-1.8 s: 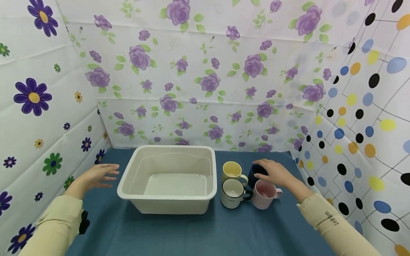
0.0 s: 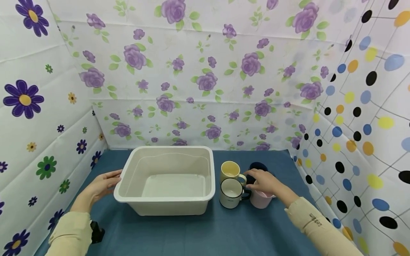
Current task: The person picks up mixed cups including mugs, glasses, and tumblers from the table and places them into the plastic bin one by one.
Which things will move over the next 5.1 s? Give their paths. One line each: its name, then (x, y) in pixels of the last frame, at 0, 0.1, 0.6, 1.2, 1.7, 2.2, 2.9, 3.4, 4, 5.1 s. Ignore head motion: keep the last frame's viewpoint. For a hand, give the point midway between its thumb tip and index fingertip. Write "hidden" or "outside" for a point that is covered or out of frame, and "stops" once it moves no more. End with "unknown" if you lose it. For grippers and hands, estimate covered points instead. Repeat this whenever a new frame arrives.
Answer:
pink mug: (260, 199) (260, 199) (260, 199) (260, 199) (261, 194) (261, 194) (260, 195) (261, 194) (262, 191) (260, 178)
right hand: (242, 179) (243, 179) (248, 181) (253, 183) (255, 186) (254, 186) (254, 187) (256, 186) (257, 181) (253, 168)

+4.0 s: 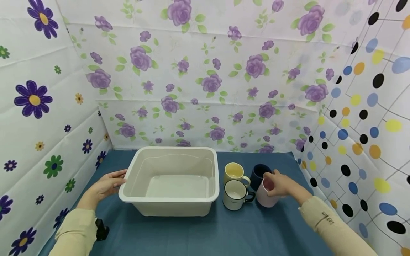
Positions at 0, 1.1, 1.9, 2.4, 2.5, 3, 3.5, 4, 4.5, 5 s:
pink mug: (267, 193) (266, 180) (248, 162) (234, 154) (232, 154) (216, 155) (196, 158) (175, 171) (164, 176) (160, 179)
right hand: (261, 184) (257, 170) (239, 153) (225, 145) (222, 145) (205, 146) (185, 150) (165, 163) (155, 170) (151, 173)

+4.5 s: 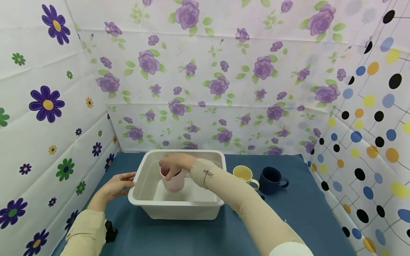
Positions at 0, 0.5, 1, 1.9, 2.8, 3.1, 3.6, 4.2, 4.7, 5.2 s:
pink mug: (173, 179) (169, 182) (167, 181) stops
right hand: (163, 173) (159, 176) (159, 176) (158, 177) (160, 177) (162, 175) (166, 173) (174, 175) (184, 170) (191, 170)

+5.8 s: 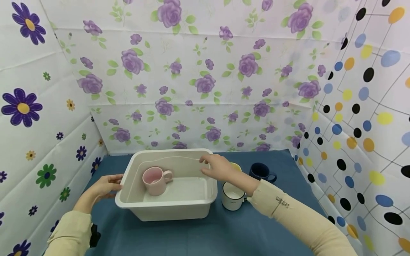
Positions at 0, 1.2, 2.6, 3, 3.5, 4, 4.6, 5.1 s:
white mug with black rim and handle: (233, 197) (233, 197) (231, 197) (232, 198) (232, 196) (235, 186) (234, 176) (225, 164)
right hand: (198, 166) (222, 177) (221, 181) (221, 183) (220, 182) (223, 172) (222, 160) (213, 149)

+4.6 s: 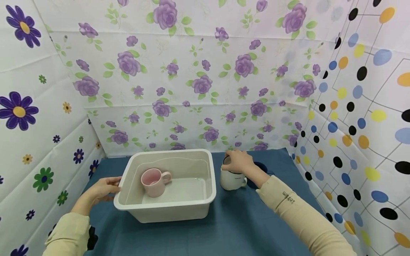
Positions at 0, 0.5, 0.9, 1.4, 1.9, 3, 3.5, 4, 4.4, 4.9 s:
white mug with black rim and handle: (231, 175) (223, 163) (209, 159) (192, 161) (185, 166) (185, 177) (185, 178) (183, 181) stops
right hand: (220, 160) (212, 149) (197, 147) (180, 149) (174, 153) (175, 164) (174, 167) (173, 171) (174, 171) (177, 175)

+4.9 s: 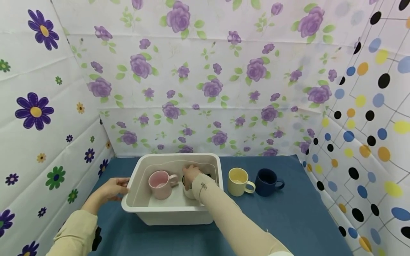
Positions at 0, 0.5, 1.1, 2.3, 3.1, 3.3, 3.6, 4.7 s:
right hand: (184, 178) (184, 178) (182, 178) (190, 177) (213, 176) (221, 176) (228, 177) (236, 171)

